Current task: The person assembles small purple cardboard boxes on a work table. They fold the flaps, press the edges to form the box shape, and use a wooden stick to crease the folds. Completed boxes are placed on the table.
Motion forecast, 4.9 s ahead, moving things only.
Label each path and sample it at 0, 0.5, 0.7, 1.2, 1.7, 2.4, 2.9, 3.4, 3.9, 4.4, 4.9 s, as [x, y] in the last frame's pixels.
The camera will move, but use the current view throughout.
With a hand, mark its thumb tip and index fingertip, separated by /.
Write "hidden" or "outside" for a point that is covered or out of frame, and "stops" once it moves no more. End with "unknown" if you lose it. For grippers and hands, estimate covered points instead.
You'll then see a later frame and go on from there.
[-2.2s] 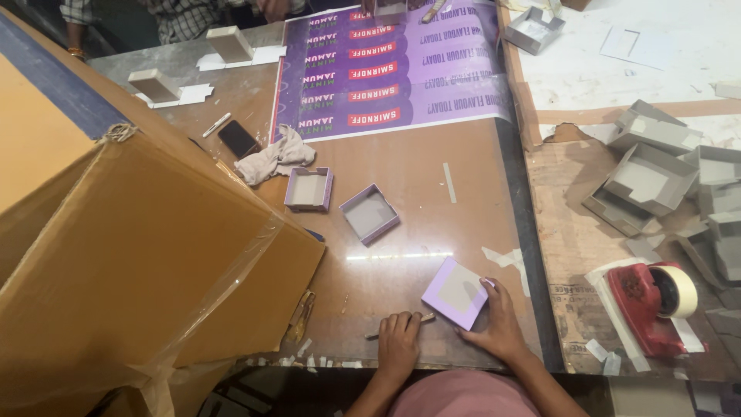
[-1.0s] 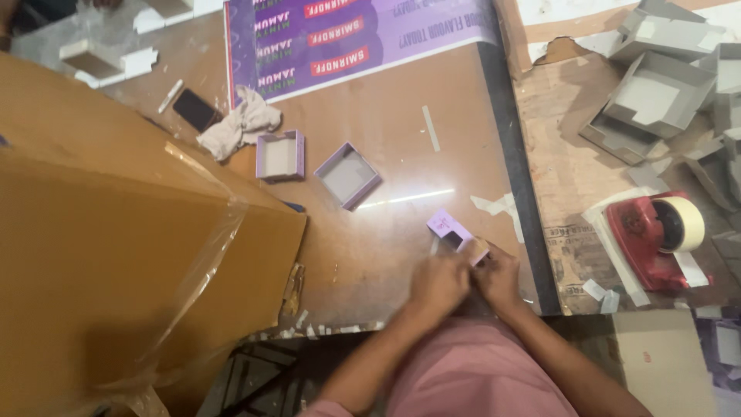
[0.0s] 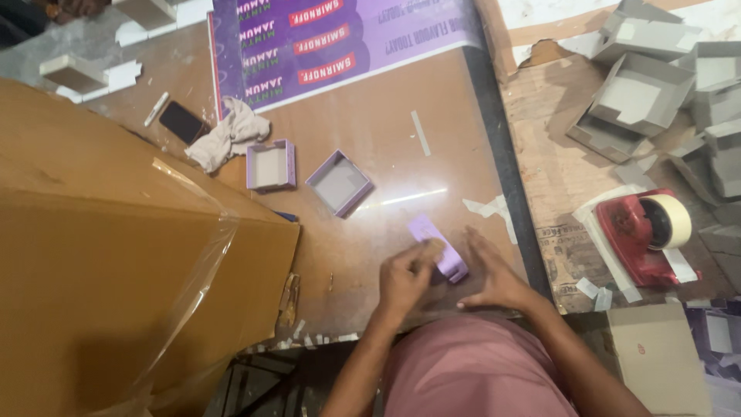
small purple cardboard box: [438, 249] [441, 264] [438, 260] [441, 246] [444, 240] [451, 247] [450, 267] [447, 273] [447, 275] [448, 279] [449, 261]
flat wooden stick: [427, 255] [418, 236] [436, 256] [408, 257] [457, 272] [447, 277] [364, 242] stops
left hand: [433, 255]/[431, 240] [419, 245]/[415, 221] [437, 272]/[434, 243] [419, 253]/[412, 237] [461, 279]/[452, 257] [438, 278]/[443, 263] [430, 256]/[431, 240] [426, 255]/[430, 250] [428, 258]/[428, 254] [431, 274]/[425, 264] [432, 276]/[409, 240]
right hand: [461, 301]/[466, 233] [446, 284]/[446, 251] [452, 281]/[448, 247] [444, 297]/[454, 240] [454, 273]/[466, 235] [457, 274]/[466, 234] [461, 288]/[458, 250] [462, 295]/[454, 259] [461, 297]/[453, 260] [461, 294]/[453, 261] [464, 278]/[467, 246]

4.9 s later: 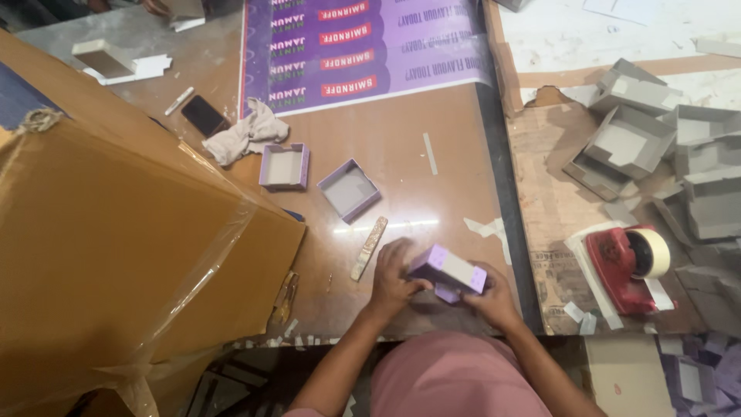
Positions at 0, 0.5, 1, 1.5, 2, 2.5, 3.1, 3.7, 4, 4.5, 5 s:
small purple cardboard box: [447, 273] [439, 283] [434, 267] [439, 273] [433, 266] [442, 270] [434, 263] [422, 264] [425, 271] stops
flat wooden stick: [368, 248] [368, 248] [373, 245] [413, 258] [369, 243] stops
left hand: [432, 283]/[413, 246] [420, 274]/[431, 260] [372, 264]/[360, 253] [402, 283]/[409, 255] [368, 261]/[364, 240] [427, 293]/[425, 267] [417, 279]/[408, 254] [399, 282]/[391, 261] [401, 282]/[390, 253] [406, 266]/[404, 259] [415, 282]/[406, 256]
right hand: [459, 295]/[464, 264] [445, 303]/[459, 254] [439, 283]/[447, 259] [440, 282]/[448, 259] [450, 285]/[446, 267] [457, 289]/[460, 261] [457, 295]/[460, 252] [448, 272]/[446, 241] [456, 284]/[452, 255] stops

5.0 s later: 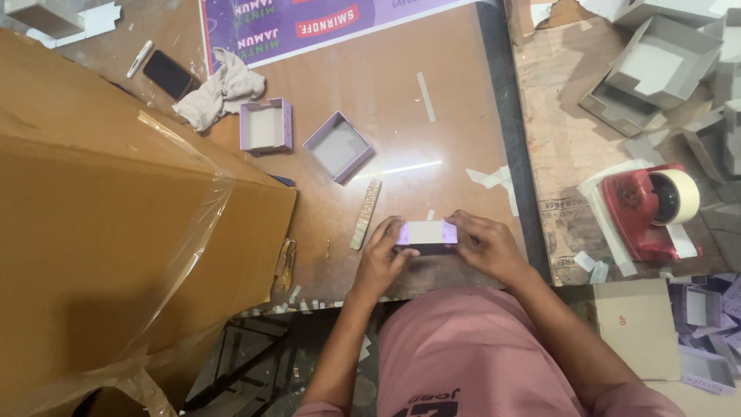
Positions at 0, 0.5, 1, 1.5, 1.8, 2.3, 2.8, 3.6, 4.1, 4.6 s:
small purple cardboard box: [427, 235] [428, 235] [430, 236] [426, 259] [427, 269] [512, 267] hidden hidden hidden hidden
small purple cardboard box: [338, 146] [338, 146] [338, 146] [338, 146] [338, 146] [338, 146] [338, 146] [430, 230] [427, 232] [423, 231]
flat wooden stick: [366, 213] [366, 213] [366, 213] [366, 213] [366, 213] [366, 213] [373, 191] [405, 237] [394, 215] [394, 209]
left hand: [414, 247]/[403, 220] [413, 251]/[403, 221] [401, 244]/[402, 221] [397, 253]/[403, 234] [394, 262]/[400, 251] [408, 231]/[396, 197] [379, 204]/[371, 179] [408, 245]/[406, 237] [389, 222]/[392, 198] [387, 224]/[389, 197]
right hand: [456, 243]/[448, 217] [459, 237]/[449, 219] [457, 239]/[447, 218] [444, 261]/[444, 235] [446, 268]/[442, 243] [550, 261]/[550, 244] [667, 366]/[658, 374] [443, 258]/[441, 243] [447, 244]/[438, 248] [448, 244]/[439, 243]

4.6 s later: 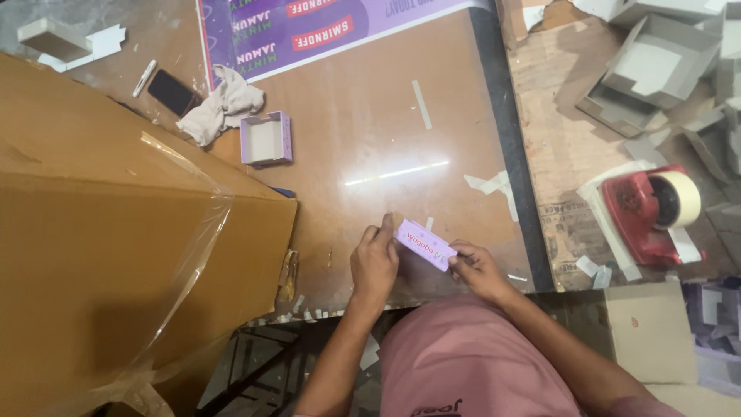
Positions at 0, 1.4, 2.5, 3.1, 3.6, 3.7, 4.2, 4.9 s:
small purple cardboard box: [425, 246] [424, 234] [428, 237] [435, 232] [435, 223] [431, 225] [434, 224] [436, 221]
flat wooden stick: [394, 226] [412, 234] [433, 254] [407, 214] [413, 265] [411, 252] [448, 246] [457, 240]
left hand: [388, 241]/[389, 214] [410, 252]/[413, 227] [423, 268]/[439, 238] [400, 234]/[407, 204] [417, 270]/[416, 247] [415, 266]/[411, 242] [433, 264]/[444, 239] [438, 253]/[456, 226]
right hand: [450, 258]/[441, 257] [446, 252]/[437, 254] [446, 271]/[439, 253] [455, 250]/[445, 249] [453, 263]/[444, 253] [451, 263]/[445, 256] [449, 249]/[439, 242] [455, 241]/[448, 237]

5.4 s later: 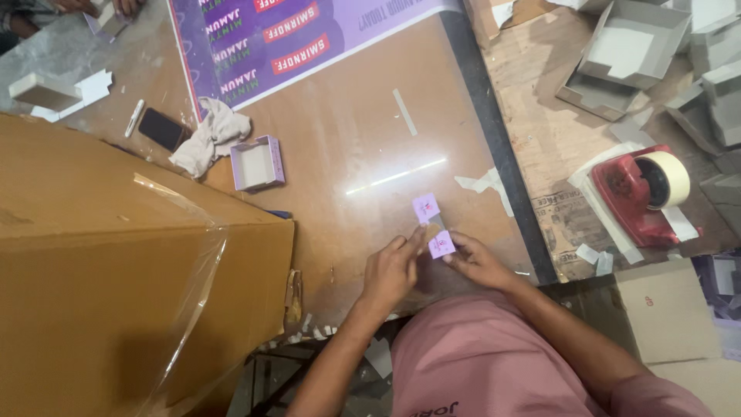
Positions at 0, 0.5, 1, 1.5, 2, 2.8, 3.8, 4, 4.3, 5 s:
small purple cardboard box: [433, 226] [431, 226] [427, 226] [437, 209] [439, 207] [439, 211] [445, 217] [440, 219] [437, 242] [439, 242]
flat wooden stick: [428, 233] [408, 206] [396, 204] [404, 191] [406, 228] [455, 197] [425, 224] [383, 207] [351, 231] [351, 231]
left hand: [407, 259]/[420, 226] [397, 226]/[406, 196] [385, 219]/[396, 190] [398, 199]/[407, 188] [402, 233]/[410, 227] [448, 216]/[461, 205] [422, 227]/[427, 209] [381, 219]/[380, 199] [398, 218]/[393, 200] [404, 229]/[420, 226]
right hand: [445, 257]/[436, 238] [445, 247]/[434, 239] [447, 240]/[435, 233] [448, 246]/[479, 182] [441, 240]/[465, 192] [436, 249]/[475, 185] [439, 247]/[471, 187] [439, 244]/[468, 186] [451, 240]/[447, 217] [458, 211]/[449, 212]

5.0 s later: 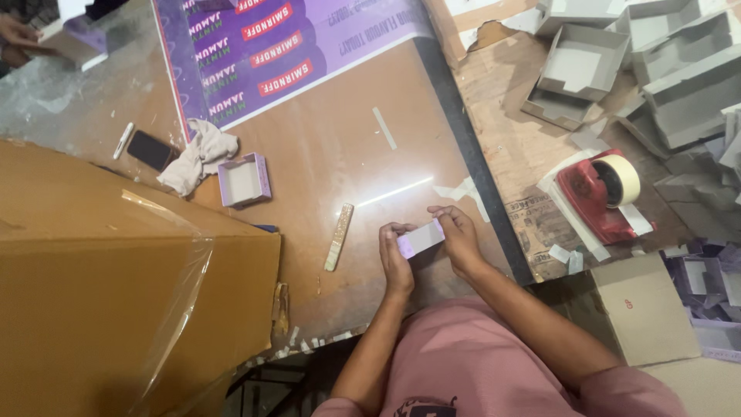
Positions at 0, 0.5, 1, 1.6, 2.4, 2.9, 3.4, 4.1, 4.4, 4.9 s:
small purple cardboard box: [421, 240] [424, 242] [423, 239] [435, 264] [689, 293] stops
small purple cardboard box: hidden [432, 183] [432, 183] [432, 183] [432, 183] [408, 227] [414, 220] [426, 218] [423, 228] [409, 232]
flat wooden stick: [339, 237] [339, 237] [339, 237] [339, 237] [355, 223] [390, 224] [436, 232] [414, 227] [423, 232] [392, 217]
left hand: [389, 232]/[405, 229] [408, 235]/[409, 237] [429, 249]/[406, 235] [413, 246]/[406, 243] [356, 237]/[352, 234] [387, 243]/[383, 215] [418, 250]/[430, 220] [410, 240]/[408, 216] [413, 247]/[418, 219] [387, 239]/[396, 209]
right hand: [441, 214]/[432, 215] [441, 207]/[443, 208] [438, 207]/[434, 202] [440, 237]/[434, 229] [523, 245]/[534, 227] [425, 241]/[425, 242] [438, 234]/[433, 233] [439, 245]/[433, 234] [449, 236]/[434, 233] [427, 254]/[416, 248]

